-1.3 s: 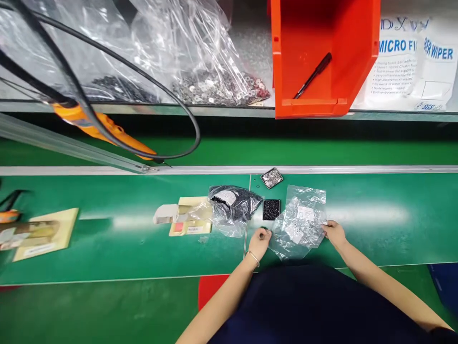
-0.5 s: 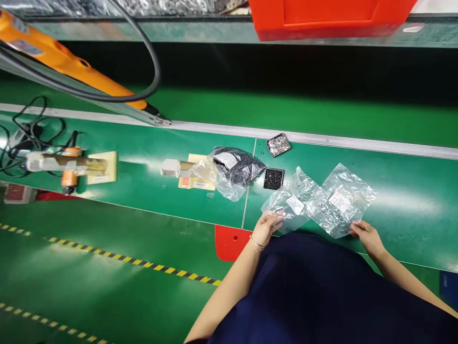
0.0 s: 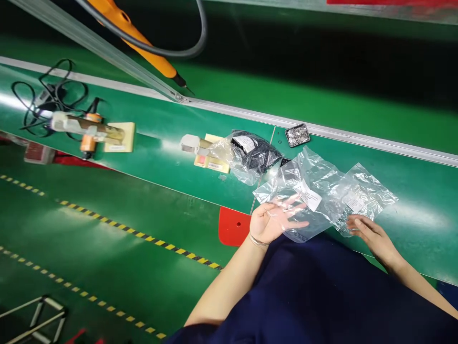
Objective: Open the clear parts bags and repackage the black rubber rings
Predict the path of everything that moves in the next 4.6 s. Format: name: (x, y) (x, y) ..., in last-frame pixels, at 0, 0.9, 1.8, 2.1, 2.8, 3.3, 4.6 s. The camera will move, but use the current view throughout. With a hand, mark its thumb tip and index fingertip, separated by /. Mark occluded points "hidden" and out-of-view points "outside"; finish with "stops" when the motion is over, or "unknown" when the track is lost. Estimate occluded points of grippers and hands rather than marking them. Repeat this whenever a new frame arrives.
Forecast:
clear labelled bag with a few rings: (301, 196) (298, 189) (298, 189) (274, 186) (283, 197) (330, 198) hidden
clear labelled bag with a few rings: (361, 198) (351, 197) (338, 202) (292, 193) (288, 194) (336, 195) hidden
left hand: (277, 205)/(281, 203) (284, 200)/(286, 201) (310, 214)/(296, 213) (269, 204)/(258, 195) (276, 201)/(280, 200) (293, 217)/(301, 192) (245, 325)/(285, 247)
right hand: (359, 221)/(351, 218) (367, 210)/(368, 213) (350, 219)/(348, 218) (306, 207)/(308, 209) (307, 201)/(309, 200) (366, 230)/(370, 201) unknown

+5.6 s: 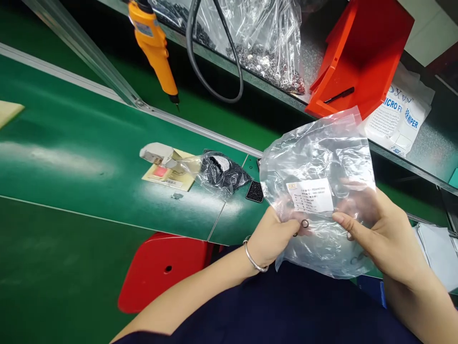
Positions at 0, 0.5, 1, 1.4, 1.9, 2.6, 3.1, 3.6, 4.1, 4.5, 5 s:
clear labelled bag with a few rings: (316, 196) (313, 204) (302, 218) (296, 216) (302, 208) (297, 207) (294, 231) (287, 225) (270, 217) (276, 169) (288, 49)
clear labelled bag with a few rings: (319, 193) (314, 199) (303, 213) (295, 213) (301, 205) (297, 207) (294, 230) (289, 225) (272, 217) (277, 171) (289, 53)
red plastic bin: (359, 63) (359, 63) (359, 63) (359, 63) (359, 63) (359, 63) (359, 63) (359, 63) (359, 63) (359, 63) (343, 89)
left hand: (310, 225)/(309, 203) (307, 234)/(307, 214) (311, 239)/(309, 215) (311, 235)/(308, 212) (295, 206)/(258, 173) (278, 222)/(275, 201) (273, 216)/(263, 224) (253, 201)/(241, 213) (249, 198)/(234, 209) (269, 155)/(268, 157) (290, 16)/(287, 24)
right hand: (335, 214)/(338, 185) (333, 224)/(334, 194) (326, 229)/(321, 205) (326, 221)/(315, 199) (336, 213)/(330, 189) (330, 215)/(324, 192) (331, 207)/(322, 207) (332, 204)/(327, 179) (301, 203)/(290, 197) (298, 143)/(301, 151) (308, 92)/(313, 96)

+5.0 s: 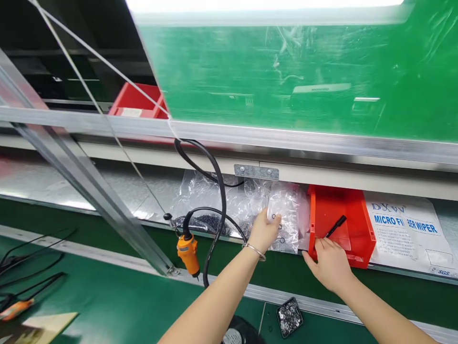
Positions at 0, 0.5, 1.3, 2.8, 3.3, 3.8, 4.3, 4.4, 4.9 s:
clear labelled bag with a few rings: (285, 212) (302, 211) (303, 214) (305, 205) hidden hidden hidden hidden hidden
clear labelled bag with a few rings: (286, 212) (303, 211) (305, 214) (305, 204) hidden hidden hidden hidden hidden
plastic bag full of black rubber rings: (240, 333) (240, 333) (240, 333) (240, 333) outside outside outside outside outside
red plastic bin: (341, 226) (347, 221) (345, 210) (345, 210) hidden hidden hidden hidden hidden
small black rubber ring: hidden hidden hidden (273, 330) (265, 327) outside outside outside hidden
left hand: (279, 215)/(279, 213) (304, 210)/(296, 204) (300, 230)/(289, 220) outside outside outside outside outside outside
right hand: (310, 250)/(316, 248) (315, 233)/(324, 240) (320, 255)/(325, 243) outside (274, 325)/(274, 332) outside outside outside outside

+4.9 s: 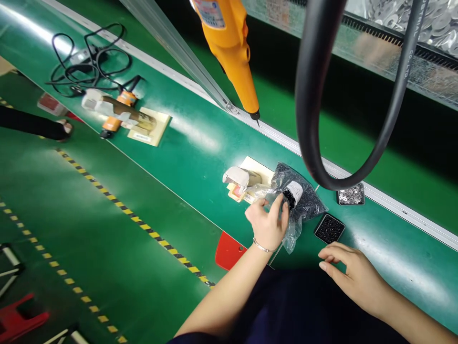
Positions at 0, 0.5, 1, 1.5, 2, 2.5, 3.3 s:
plastic bag full of black rubber rings: (295, 199) (289, 198) (297, 181) (298, 181) (297, 184) (302, 180) (305, 178)
left hand: (283, 205)/(280, 197) (277, 205)/(276, 208) (285, 196)/(291, 198) (293, 206)/(291, 203) (294, 207)/(294, 198) (297, 208)/(304, 201) (300, 193)/(303, 186)
right hand: (321, 261)/(319, 265) (308, 190)/(310, 189) (321, 161)/(323, 164) (323, 162)/(325, 163) (319, 173)/(314, 170) (308, 193)/(311, 191) (308, 198)/(305, 194)

